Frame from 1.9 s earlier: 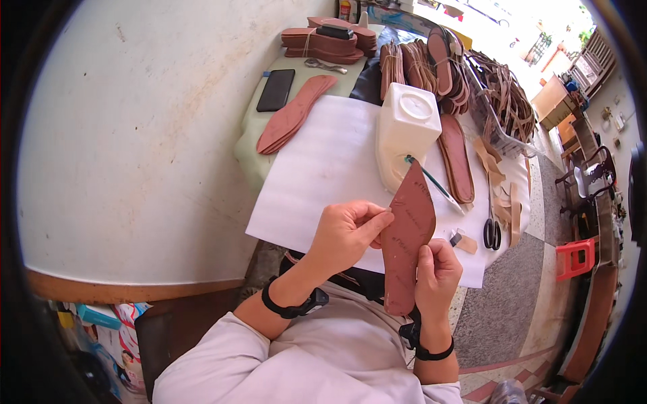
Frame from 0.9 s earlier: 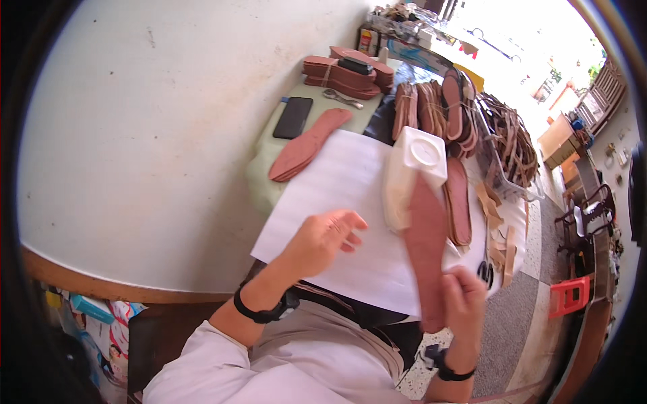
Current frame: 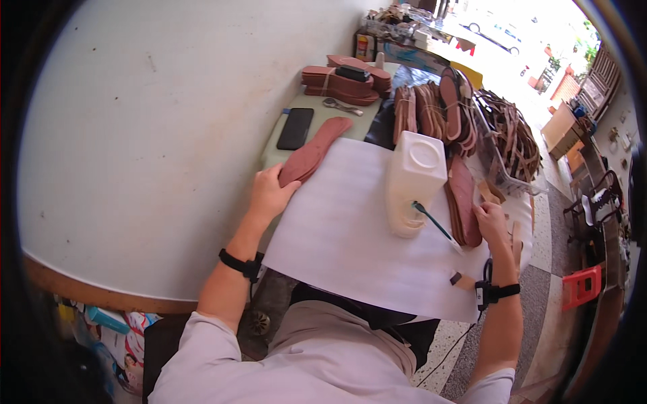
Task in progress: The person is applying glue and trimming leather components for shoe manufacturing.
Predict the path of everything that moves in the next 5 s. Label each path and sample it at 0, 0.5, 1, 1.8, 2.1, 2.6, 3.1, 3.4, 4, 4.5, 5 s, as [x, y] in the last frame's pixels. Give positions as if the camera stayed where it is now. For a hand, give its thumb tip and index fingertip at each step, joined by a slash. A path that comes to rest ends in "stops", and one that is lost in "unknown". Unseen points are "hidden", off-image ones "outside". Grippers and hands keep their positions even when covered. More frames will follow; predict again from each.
brown leather insole: [313, 150] [313, 149] [315, 152] [316, 150] [317, 149] [316, 152] [332, 177] [405, 275] [405, 265] stops
left hand: [296, 183]/[282, 165] [300, 183]/[290, 169] [291, 167]/[289, 164] [290, 175]/[290, 168] [283, 180]/[289, 170] [284, 169]/[278, 168] [281, 203]/[280, 202] [358, 271]/[364, 267] [364, 266]/[367, 261] stops
right hand: [475, 205]/[477, 214] [486, 219]/[490, 222] [465, 283]/[468, 285] [447, 293]/[451, 294] [441, 295]/[445, 297] [432, 296]/[437, 298] [445, 299]/[456, 292] [450, 290]/[461, 272] [459, 248]/[461, 237] [459, 239]/[464, 233] [463, 241]/[463, 230]

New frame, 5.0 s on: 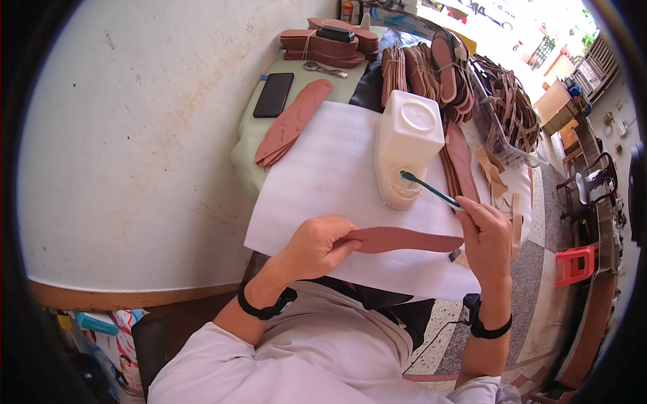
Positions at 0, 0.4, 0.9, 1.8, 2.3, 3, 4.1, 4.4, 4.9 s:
green and white toothbrush: [436, 192] [439, 192] [442, 199] [447, 212] [407, 248] [415, 244] [451, 248] [466, 248] [476, 248]
left hand: [353, 243]/[357, 237] [356, 243]/[359, 237] [357, 241]/[360, 234] [359, 235]/[362, 227] [360, 233]/[360, 229] [360, 232]/[364, 226] [351, 233]/[357, 228] stops
right hand: [462, 214]/[462, 201] [463, 213]/[464, 203] [466, 216]/[467, 216] [473, 251]/[474, 240] [432, 280]/[434, 266] [436, 277]/[440, 263] [466, 281]/[469, 272] [479, 281]/[481, 273] [487, 281]/[489, 274]

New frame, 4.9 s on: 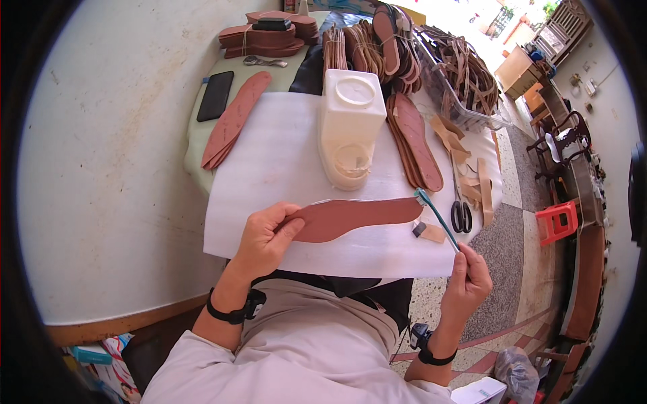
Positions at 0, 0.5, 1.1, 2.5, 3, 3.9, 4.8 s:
brown leather insole: [350, 216] [348, 212] [345, 209] [370, 210] [372, 208] [378, 208] [370, 210]
green and white toothbrush: [440, 220] [440, 216] [448, 218] [451, 229] [461, 237] [444, 241] [443, 233]
left hand: [299, 221]/[305, 216] [288, 217]/[295, 215] [280, 214]/[287, 214] [305, 225]/[315, 229] [308, 227]/[319, 230] [313, 229]/[326, 233] [309, 230]/[317, 233]
right hand: [460, 253]/[462, 245] [457, 252]/[456, 243] [463, 254]/[460, 246] [439, 266]/[446, 255] [443, 276]/[447, 262] [434, 278]/[439, 264] [438, 272]/[443, 258]

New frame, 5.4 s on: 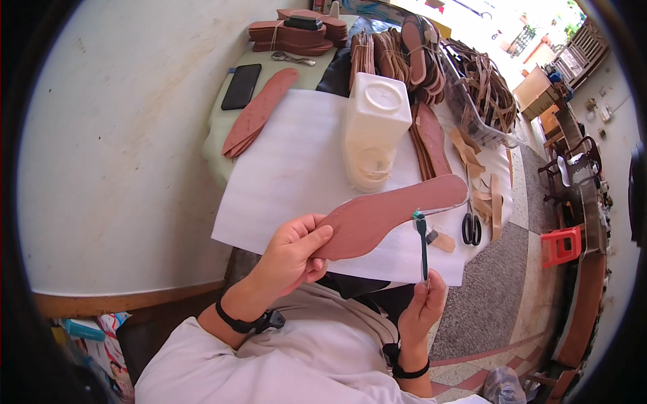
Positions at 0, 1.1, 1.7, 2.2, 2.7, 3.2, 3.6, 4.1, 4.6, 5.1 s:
brown leather insole: [389, 211] [394, 201] [399, 221] [400, 222] [385, 227] [371, 219] [375, 219] [377, 222] [373, 220] [371, 221]
green and white toothbrush: [424, 248] [385, 268] [423, 258] [465, 251] [488, 245] [449, 236] [425, 240] [393, 246] [370, 250] [401, 240]
left hand: [327, 225]/[338, 228] [336, 218]/[348, 221] [338, 231]/[354, 235] [334, 232]/[347, 237] [325, 235]/[332, 225] [328, 231]/[332, 222] [330, 232]/[338, 222] [337, 232]/[340, 224] [340, 231]/[343, 223] [334, 231]/[332, 224]
right hand: [422, 282]/[428, 269] [398, 296]/[398, 283] [426, 288]/[430, 274] [455, 284]/[463, 272] [473, 284]/[472, 270] [449, 285]/[455, 266] [431, 285]/[435, 268] [408, 293]/[411, 272] [394, 295]/[394, 274] [421, 286]/[421, 266]

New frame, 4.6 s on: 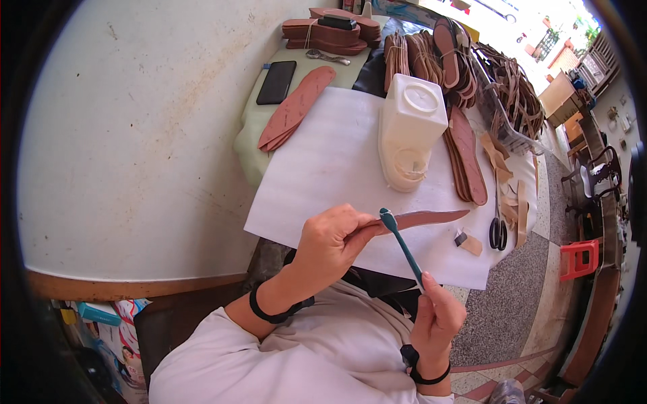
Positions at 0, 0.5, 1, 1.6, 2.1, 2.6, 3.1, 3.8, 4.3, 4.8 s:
brown leather insole: [409, 219] [407, 220] [397, 219] [378, 205] [378, 206] [376, 214] [385, 223] [398, 227] stops
green and white toothbrush: [404, 248] [436, 240] [480, 243] [476, 235] [476, 231] [493, 218] [447, 181] [440, 177] stops
left hand: [377, 228]/[380, 220] [370, 227]/[369, 221] [354, 219]/[352, 216] [326, 206]/[323, 205] [325, 205]/[324, 205] [322, 205]/[321, 211] [335, 212]/[335, 216] [350, 217]/[349, 219] [358, 227]/[358, 225] [358, 228]/[358, 226]
right hand: [423, 294]/[425, 274] [449, 286]/[451, 267] [485, 280]/[488, 265] [478, 281]/[485, 262] [476, 276]/[480, 259] [497, 260]/[498, 247] [462, 200]/[464, 191] [527, 199]/[526, 198] [532, 125]/[530, 124] [524, 127]/[523, 126]

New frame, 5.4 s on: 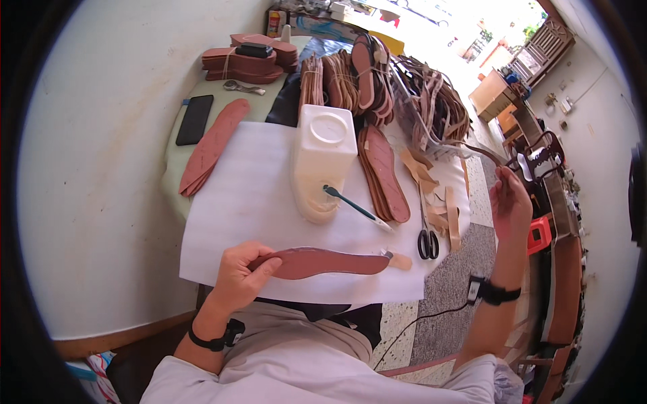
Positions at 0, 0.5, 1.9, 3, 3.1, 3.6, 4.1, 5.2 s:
brown leather insole: [318, 263] [318, 261] [320, 258] [306, 257] stops
thin brown leather strip: [477, 150] [513, 198] [379, 225] [302, 246] [302, 246] [298, 241] [298, 246] [305, 247]
left hand: [276, 261]/[277, 259] [273, 260]/[272, 258] [276, 256]/[283, 249] [285, 253]/[279, 238] [285, 253]/[280, 240] [285, 251]/[282, 244] [281, 246]/[279, 240] [294, 250]/[292, 243]
right hand: [511, 181]/[504, 169] [511, 268]/[529, 242] [387, 229]/[379, 227] [313, 243]/[308, 238] [313, 243]/[309, 238] [308, 239]/[305, 237] [309, 244]/[304, 243] [313, 245]/[309, 242]

